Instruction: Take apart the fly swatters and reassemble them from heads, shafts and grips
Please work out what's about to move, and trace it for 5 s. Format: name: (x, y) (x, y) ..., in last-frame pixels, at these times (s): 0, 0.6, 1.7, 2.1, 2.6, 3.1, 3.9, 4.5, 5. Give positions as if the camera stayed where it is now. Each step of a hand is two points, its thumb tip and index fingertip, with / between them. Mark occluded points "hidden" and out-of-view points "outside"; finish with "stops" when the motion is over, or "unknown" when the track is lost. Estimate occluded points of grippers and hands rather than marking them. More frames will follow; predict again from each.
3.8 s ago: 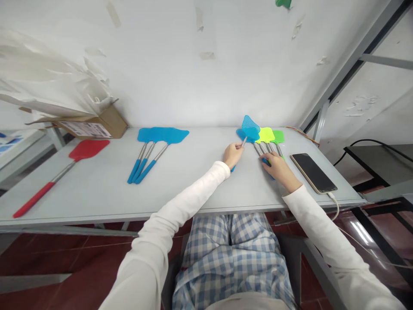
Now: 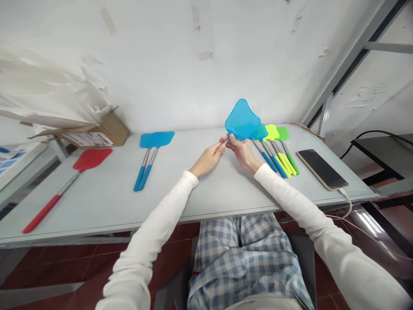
blue mesh swatter head: (243, 120) (243, 113) (250, 117) (244, 127) (236, 143) (232, 152) (234, 148) (235, 144) (236, 139)
telescopic shaft with blue grip: (213, 156) (215, 157) (208, 155) (206, 155) (198, 154) (194, 158) (197, 160) (195, 159) (193, 159)
left hand: (226, 145)/(221, 155) (225, 148)/(226, 151) (212, 152)/(214, 154) (210, 153)/(211, 154) (210, 146)/(213, 143) (215, 151)/(215, 150) (219, 159)/(217, 158) (216, 154)/(219, 153) (214, 151)/(217, 152)
right hand: (230, 134)/(227, 136) (231, 128)/(223, 134) (236, 126)/(229, 133) (231, 137)/(228, 146) (234, 143)/(240, 139) (229, 158)/(240, 139) (230, 160)/(244, 139) unknown

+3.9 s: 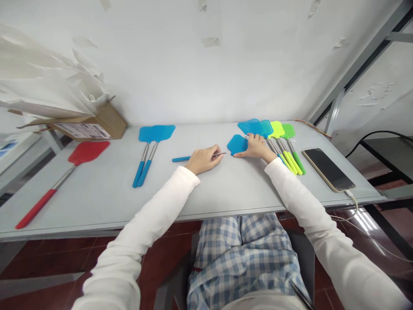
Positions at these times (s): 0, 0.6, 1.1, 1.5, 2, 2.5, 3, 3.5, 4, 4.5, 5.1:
blue mesh swatter head: (237, 145) (239, 140) (240, 136) (239, 137) (238, 140) (233, 129) (247, 112) (252, 113) (255, 107) (255, 108) (251, 110)
telescopic shaft with blue grip: (199, 157) (197, 156) (195, 156) (196, 155) (196, 159) (201, 153) (219, 160) (222, 155) (221, 150) (221, 154) (221, 157)
left hand: (222, 156)/(219, 155) (219, 150)/(222, 149) (217, 148)/(219, 148) (217, 148)/(219, 149) (219, 151)/(220, 154) (216, 147)/(215, 137) (236, 142)/(233, 149) (232, 140)/(229, 152) (229, 139)/(225, 151) (233, 141)/(225, 154) (233, 138)/(226, 154)

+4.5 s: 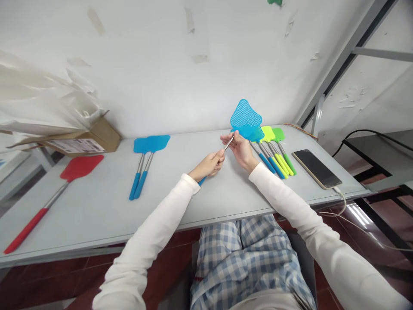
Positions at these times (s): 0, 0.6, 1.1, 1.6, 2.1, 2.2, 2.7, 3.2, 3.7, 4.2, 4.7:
blue mesh swatter head: (245, 117) (242, 119) (244, 116) (251, 118) (267, 111) (279, 104) (247, 129) (239, 131) (243, 121) (247, 123) (247, 130)
telescopic shaft with blue grip: (216, 161) (216, 164) (216, 160) (219, 160) (207, 156) (203, 158) (209, 159) (207, 159) (204, 161) stops
left hand: (226, 148)/(221, 160) (226, 145)/(221, 160) (224, 146)/(219, 160) (225, 150)/(223, 163) (226, 141)/(225, 148) (223, 142)/(222, 150) (230, 148)/(229, 149) (227, 150)/(228, 148) (228, 147)/(228, 150) (225, 145)/(225, 147) (226, 148)/(226, 153)
right hand: (235, 127)/(231, 138) (230, 130)/(228, 140) (232, 125)/(232, 134) (241, 119)/(232, 124) (247, 116)/(243, 113) (251, 116)/(247, 113) (232, 132)/(229, 141) (236, 131)/(232, 144) (234, 133)/(238, 137) (235, 135)/(236, 137) (231, 141)/(236, 143)

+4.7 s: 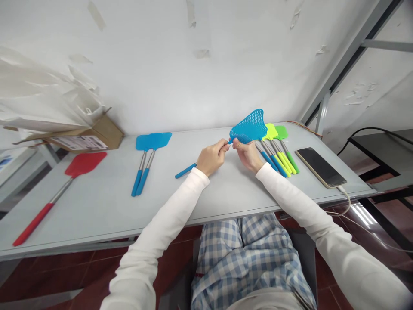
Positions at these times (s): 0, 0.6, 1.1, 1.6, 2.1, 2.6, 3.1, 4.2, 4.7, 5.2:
blue mesh swatter head: (249, 127) (248, 122) (257, 120) (257, 122) (259, 119) (252, 118) (252, 119) hidden (300, 134) (277, 114)
telescopic shaft with blue grip: (203, 159) (204, 158) (213, 153) (215, 155) (216, 154) (211, 157) (215, 154) (201, 155) (209, 157) (210, 153)
left hand: (227, 146)/(228, 150) (226, 147)/(223, 139) (227, 148)/(225, 148) (230, 148)/(228, 148) (229, 147)/(228, 148) (229, 145)/(227, 145) (230, 146)/(231, 145) (216, 146)/(215, 148) (228, 150)/(223, 152) (226, 149)/(226, 145)
right hand: (233, 139)/(237, 140) (230, 136)/(222, 139) (237, 130)/(227, 132) (241, 125)/(237, 137) (242, 124)/(237, 135) (235, 129)/(230, 136) (236, 129)/(235, 137) (278, 124)/(277, 126) (292, 138)/(303, 126) (282, 108)/(286, 104)

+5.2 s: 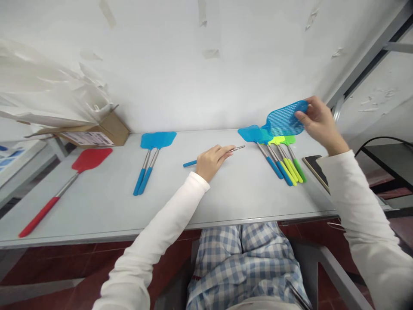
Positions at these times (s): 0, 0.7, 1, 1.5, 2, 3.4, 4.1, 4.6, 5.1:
blue mesh swatter head: (286, 120) (262, 135) (256, 139) (257, 140) (251, 125) (300, 112) (294, 107) (307, 109) (290, 114)
telescopic shaft with blue grip: (214, 156) (210, 156) (206, 158) (205, 161) (205, 161) (220, 153) (201, 152) (196, 150) (186, 149)
left hand: (231, 153)/(231, 148) (227, 151)/(228, 147) (227, 153)/(231, 150) (228, 154)/(231, 150) (227, 148)/(226, 145) (225, 153)/(221, 154) (198, 154)/(197, 155) (191, 153)/(185, 157) (177, 151)/(171, 157)
right hand: (293, 113)/(296, 110) (272, 126)/(270, 124) (266, 132)/(263, 129) (265, 133)/(262, 130) (236, 147)/(240, 148) (283, 111)/(281, 104) (278, 112)/(270, 118) (286, 116)/(286, 122) (272, 125)/(277, 128)

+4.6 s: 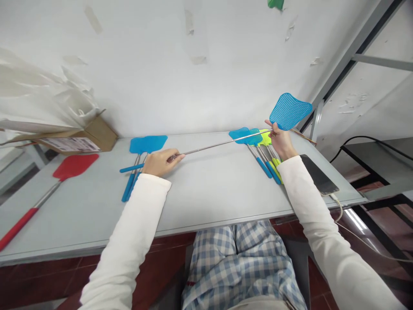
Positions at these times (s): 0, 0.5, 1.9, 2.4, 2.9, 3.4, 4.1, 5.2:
blue mesh swatter head: (290, 112) (275, 117) (277, 123) (277, 124) (278, 119) (264, 130) (261, 118) (250, 121)
telescopic shaft with blue grip: (187, 153) (177, 153) (181, 152) (181, 153) (189, 153) (199, 160) (212, 160) (213, 161)
left hand: (182, 156)/(177, 160) (168, 155)/(162, 161) (170, 156)/(165, 161) (170, 156)/(167, 159) (182, 156)/(178, 161) (208, 157)/(204, 163) (220, 157)/(218, 157) (221, 157)/(222, 161)
right hand: (273, 119)/(273, 125) (261, 127)/(265, 130) (262, 127)/(260, 129) (262, 127)/(261, 130) (263, 124)/(261, 128) (246, 134)/(249, 140) (244, 131)/(245, 136) (238, 127)/(235, 142)

